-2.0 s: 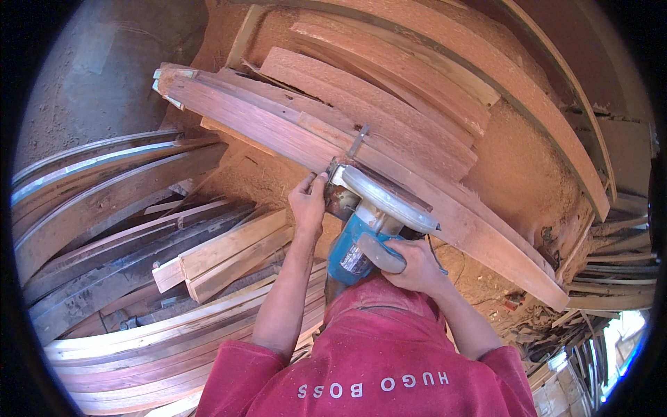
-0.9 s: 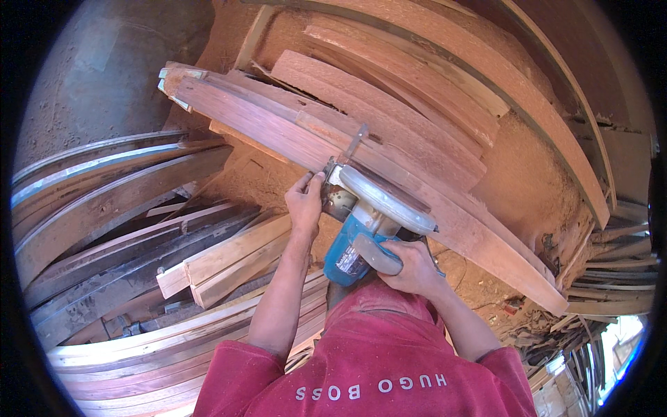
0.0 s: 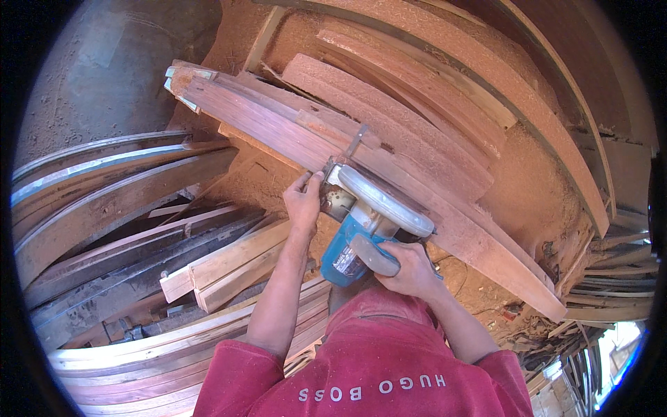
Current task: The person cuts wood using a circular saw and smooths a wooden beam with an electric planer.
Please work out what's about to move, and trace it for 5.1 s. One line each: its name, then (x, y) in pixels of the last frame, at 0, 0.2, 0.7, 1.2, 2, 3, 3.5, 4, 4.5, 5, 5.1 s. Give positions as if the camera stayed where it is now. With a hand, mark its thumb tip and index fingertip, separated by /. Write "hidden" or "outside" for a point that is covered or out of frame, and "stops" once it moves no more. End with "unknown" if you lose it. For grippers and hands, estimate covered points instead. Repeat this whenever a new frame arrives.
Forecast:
blue circular saw: (368, 222) (366, 221) (359, 217) (353, 213) (343, 207) (328, 197) (321, 190) (314, 188) (308, 185) (297, 179) (295, 178)
left hand: (319, 173)/(311, 174) (317, 173)/(310, 173) (311, 168)/(311, 168) (305, 166)/(302, 166) (295, 160)/(297, 160) (282, 152)/(282, 153) (277, 146)/(275, 149) (272, 145)/(268, 146) (265, 141)/(263, 142) (257, 138)/(254, 140) (255, 137)/(252, 138)
right hand: (375, 270)/(376, 251) (373, 270)/(373, 249) (364, 266)/(366, 247) (361, 264)/(360, 242) (348, 257)/(349, 236) (331, 246)/(332, 226) (325, 241)/(325, 218) (318, 241)/(318, 217) (311, 242)/(311, 215) (297, 235)/(298, 208) (293, 231)/(294, 206)

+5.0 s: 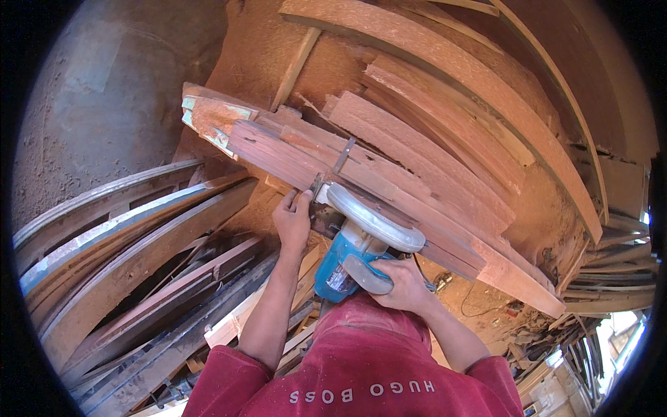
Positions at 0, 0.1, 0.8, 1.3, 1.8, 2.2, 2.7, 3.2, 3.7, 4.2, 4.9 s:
blue circular saw: (361, 237) (358, 236) (344, 229) (334, 223) (325, 218) (318, 215) (310, 212) (300, 207) (291, 202) (280, 197) (265, 190)
left hand: (308, 192)/(298, 188) (306, 190)/(296, 187) (292, 183)/(283, 181) (284, 179)/(276, 177) (276, 174)/(269, 174) (271, 172)/(264, 171) (264, 167)/(258, 167) (254, 163)/(249, 164) (246, 158)/(243, 159) (237, 155)/(237, 153) (225, 148)/(225, 148)
right hand: (371, 292)/(369, 267) (368, 289)/(367, 267) (353, 281)/(352, 260) (342, 277)/(340, 255) (332, 273)/(331, 250) (326, 269)/(325, 247) (316, 265)/(315, 242) (305, 264)/(304, 238) (296, 260)/(295, 233) (285, 255)/(284, 228) (266, 243)/(264, 219)

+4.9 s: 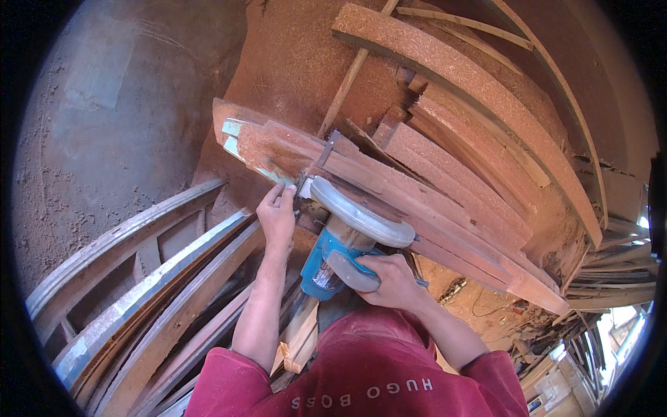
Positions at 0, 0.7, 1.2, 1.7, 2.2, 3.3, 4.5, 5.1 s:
blue circular saw: (347, 232) (328, 225) (308, 217) (216, 176) (530, 284) (444, 348) (459, 334) (462, 342)
reddish sawn plank: (425, 227) (425, 227) (425, 227) (425, 227) (425, 227) (421, 198) (440, 173) (482, 92)
left hand: (291, 186)/(283, 183) (272, 181)/(270, 177) (249, 174)/(252, 170) (133, 151)/(147, 147) (335, 233)/(330, 213) (451, 237)/(448, 213) (486, 181)/(462, 165) (510, 112)/(503, 87)
right hand: (358, 286)/(355, 264) (340, 282)/(333, 258) (314, 270)/(309, 247) (222, 226)/(218, 203) (494, 329)/(516, 311) (436, 354)/(438, 352) (453, 344)/(453, 343) (452, 353)/(454, 349)

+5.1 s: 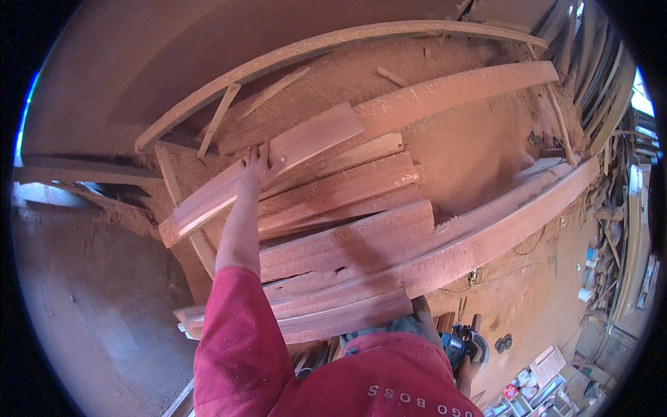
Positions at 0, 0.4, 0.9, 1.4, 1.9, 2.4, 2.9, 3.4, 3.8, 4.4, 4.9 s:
blue circular saw: (464, 346) (471, 340) (555, 283) (525, 227) (528, 217) (534, 210) stops
reddish sawn plank: (266, 163) (267, 168) (253, 168) stops
left hand: (282, 159)/(264, 145) (308, 170)/(285, 146) (397, 303)/(384, 281) (415, 325)/(389, 321) (426, 348)/(402, 351) (405, 324)/(399, 330) (450, 279)/(435, 278) (526, 253)/(516, 248) (578, 214)/(573, 207) (585, 190)/(584, 171) (591, 196)/(589, 176)
right hand: (466, 357)/(472, 349) (477, 352)/(484, 345) (540, 306)/(549, 296) (528, 251)/(524, 238) (543, 224)/(538, 211) (554, 233)/(558, 218) (483, 356)/(482, 355) (557, 297)/(557, 294) (568, 278)/(567, 276) (577, 230)/(575, 230) (558, 208)/(557, 208)

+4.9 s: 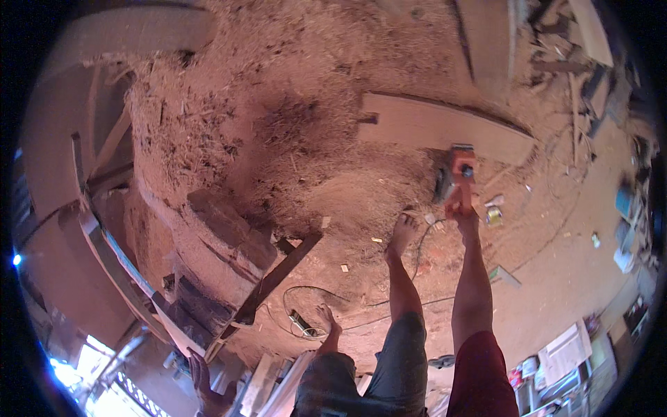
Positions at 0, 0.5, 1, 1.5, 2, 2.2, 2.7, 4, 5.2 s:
orange electric planer: (459, 179) (449, 294) outside outside (212, 407) (203, 403) (191, 412) (159, 375) (186, 379)
reddish wooden beam with pale edge: (191, 373) (191, 373) (191, 373) (191, 373) (191, 373) (191, 373) (192, 373) (182, 396) (207, 352)
left hand: (233, 383)/(197, 355) (243, 376)/(211, 350) (288, 393)/(290, 388) (280, 399)/(284, 396) (210, 387)/(216, 384) (192, 376)/(198, 374) (190, 363)/(195, 363) (186, 414)/(182, 407) (215, 375)/(214, 366)
right hand: (450, 211)/(456, 204) (462, 270)/(468, 255) (269, 392)/(270, 377) (222, 394)/(221, 385) (200, 389)/(201, 382) (195, 387)/(196, 381) (184, 401)/(186, 399) (151, 379)/(153, 376) (185, 377)/(189, 374)

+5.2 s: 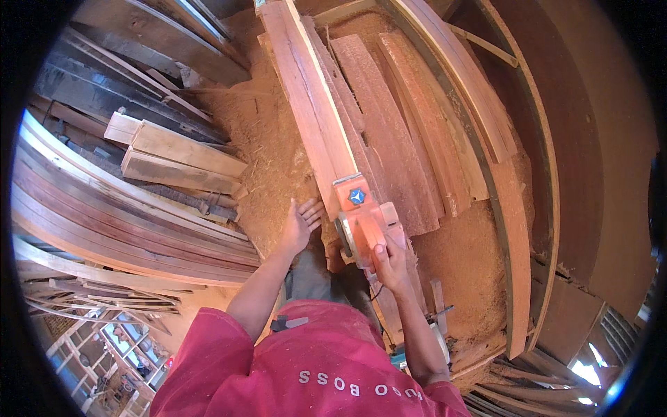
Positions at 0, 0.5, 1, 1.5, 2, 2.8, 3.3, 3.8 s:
orange electric planer: (365, 221) (358, 200) (323, 101) (297, 35) (305, 52) (354, 174) (307, 56) (280, 7)
reddish wooden beam with pale edge: (318, 115) (318, 115) (304, 90) (320, 123) (334, 144) (316, 112) (323, 137) (314, 98)
left hand: (292, 199)/(315, 200) (294, 198)/(321, 206) (329, 219)/(325, 206) (331, 224)/(325, 206) (327, 217)/(328, 207) (323, 206)/(321, 199) (328, 210)/(322, 203) (329, 211)/(321, 204)
right hand: (379, 246)/(373, 247) (367, 228)/(366, 226) (330, 100)/(331, 116) (294, 19)/(300, 38) (305, 31)/(306, 48) (365, 188)/(362, 190) (309, 40)/(312, 61) outside

